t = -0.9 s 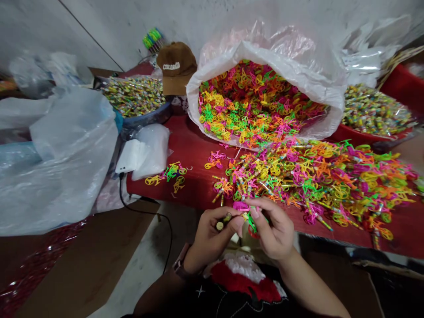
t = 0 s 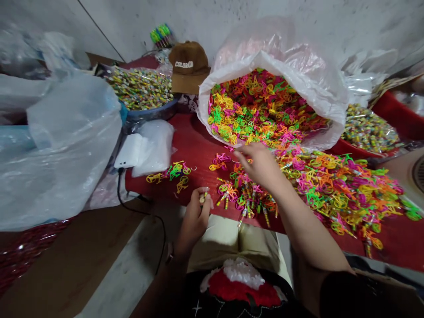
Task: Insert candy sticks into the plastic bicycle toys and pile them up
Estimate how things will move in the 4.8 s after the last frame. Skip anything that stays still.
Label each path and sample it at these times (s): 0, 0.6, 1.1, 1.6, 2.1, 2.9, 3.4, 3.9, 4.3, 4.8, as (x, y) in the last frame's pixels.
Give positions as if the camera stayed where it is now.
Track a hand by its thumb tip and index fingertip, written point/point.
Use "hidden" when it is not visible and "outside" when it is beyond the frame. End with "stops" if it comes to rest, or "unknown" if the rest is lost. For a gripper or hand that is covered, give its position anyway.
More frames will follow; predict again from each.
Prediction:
orange toy bicycle with yellow and pink wheels: (218, 165) (213, 159) (222, 175) (212, 165) (218, 188) (243, 208) (247, 211) (252, 218) (255, 213) (260, 219)
small bunch of wrapped candy sticks: (203, 197) (194, 197) (205, 188) (203, 192) (201, 198) (223, 213) (227, 215) (235, 221) (238, 222) (240, 224)
left hand: (210, 196)/(209, 191) (208, 194)/(209, 192) (213, 185)/(214, 196) unknown
right hand: (238, 153)/(235, 153) (215, 166)/(214, 154) (229, 162)/(224, 158) (215, 172)/(211, 163) (213, 185)/(216, 183) (245, 204)/(247, 212) (249, 211)/(254, 219) (250, 207)/(256, 219) (252, 209)/(260, 219) (259, 216)/(266, 226)

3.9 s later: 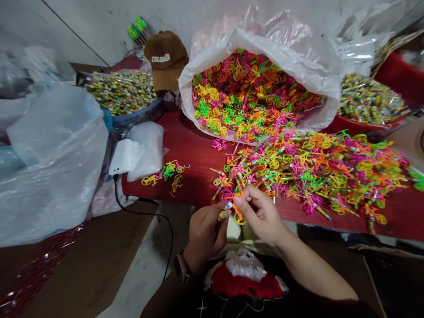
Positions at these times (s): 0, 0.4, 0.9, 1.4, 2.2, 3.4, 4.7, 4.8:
orange toy bicycle with yellow and pink wheels: (237, 208) (242, 203) (247, 208) (254, 212) (260, 217) hidden hidden hidden
small bunch of wrapped candy sticks: (224, 213) (229, 214) (230, 215) (239, 223) (249, 225) hidden hidden hidden
pile of toy bicycles with candy sticks: (311, 172) (311, 172) (311, 172) (311, 172) (311, 172) (321, 169) stops
left hand: (228, 214)/(231, 207) (230, 214)/(235, 206) (238, 215)/(243, 212) (242, 223)/(247, 218) (246, 224)/(256, 215) (261, 181)/(258, 166) (224, 172)/(217, 172) (221, 170)/(217, 172)
right hand: (235, 198)/(244, 209) (239, 200)/(248, 209) (247, 206)/(255, 215) (253, 205)/(258, 216) (257, 203)/(260, 212) (266, 193)/(274, 172) (275, 196)/(273, 190) (274, 197)/(271, 193)

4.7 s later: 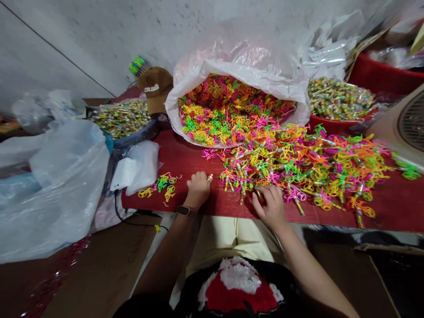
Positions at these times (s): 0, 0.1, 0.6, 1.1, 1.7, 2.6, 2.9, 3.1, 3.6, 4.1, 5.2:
pink toy bicycle: (209, 154) (209, 154) (209, 154) (209, 154) (209, 154) (209, 154) (209, 154) (209, 154) (199, 161) (209, 173) (235, 183)
yellow wrapped candy stick: (209, 178) (209, 177) (202, 184) (190, 188) (208, 216) (219, 227) (220, 225) (215, 223) (196, 171) (192, 180) (201, 192)
left hand: (210, 178)/(206, 179) (208, 177)/(205, 179) (202, 187)/(204, 187) (191, 184)/(195, 185) (214, 213)/(218, 207) (221, 223)/(226, 218) (216, 225)/(223, 220) (212, 224)/(219, 221) (196, 171)/(195, 161) (196, 178)/(204, 177) (197, 196)/(203, 195)
right hand: (254, 196)/(253, 190) (252, 197)/(249, 193) (200, 163)/(202, 156) (196, 170)/(200, 165) (216, 203)/(225, 209) (218, 204)/(231, 215) (213, 210)/(222, 218) (210, 213)/(221, 221) (258, 155)/(256, 160) (223, 187)/(225, 183) (198, 176)/(202, 181)

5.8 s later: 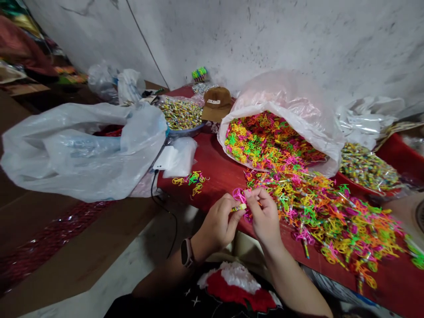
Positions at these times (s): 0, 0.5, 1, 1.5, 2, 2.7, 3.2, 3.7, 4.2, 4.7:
pink toy bicycle: (242, 201) (235, 191) (231, 189) (229, 193) (236, 188) (231, 189) (230, 194) (234, 190) (226, 193) hidden
yellow wrapped candy stick: (238, 208) (235, 200) (232, 198) (229, 198) (226, 198) (230, 203) (225, 206) (235, 199) (230, 198) hidden
large translucent plastic bag: (87, 150) (87, 150) (87, 150) (87, 150) (87, 150) (87, 150) (87, 150) (87, 150) (87, 150) (104, 148)
left hand: (240, 210)/(242, 208) (236, 204)/(238, 206) (231, 199)/(233, 203) (224, 197)/(230, 202) (232, 198)/(227, 199) (233, 206)/(232, 202) (225, 208)/(227, 203) (236, 201)/(235, 203) (232, 200)/(232, 206) (121, 154)/(82, 142)
right hand: (247, 191)/(248, 201) (239, 182)/(242, 194) (235, 182)/(239, 192) (234, 185)/(236, 195) (242, 184)/(242, 190) (239, 185)/(240, 192) (239, 192)/(238, 201) (242, 190)/(242, 197) (232, 189)/(234, 195) (284, 184)/(284, 185)

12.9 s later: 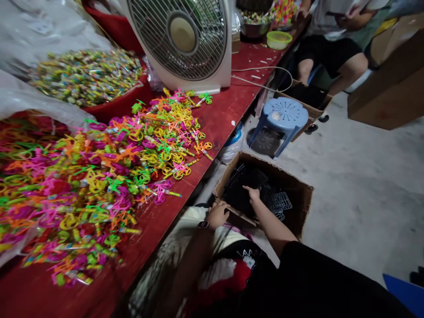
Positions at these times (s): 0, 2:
open cardboard box of black racks: (264, 196) (246, 245)
stack of black plastic racks: (250, 187) (188, 262)
left hand: (228, 212)/(231, 208) (167, 294)/(150, 242)
right hand: (244, 180)/(244, 178) (204, 261)/(200, 248)

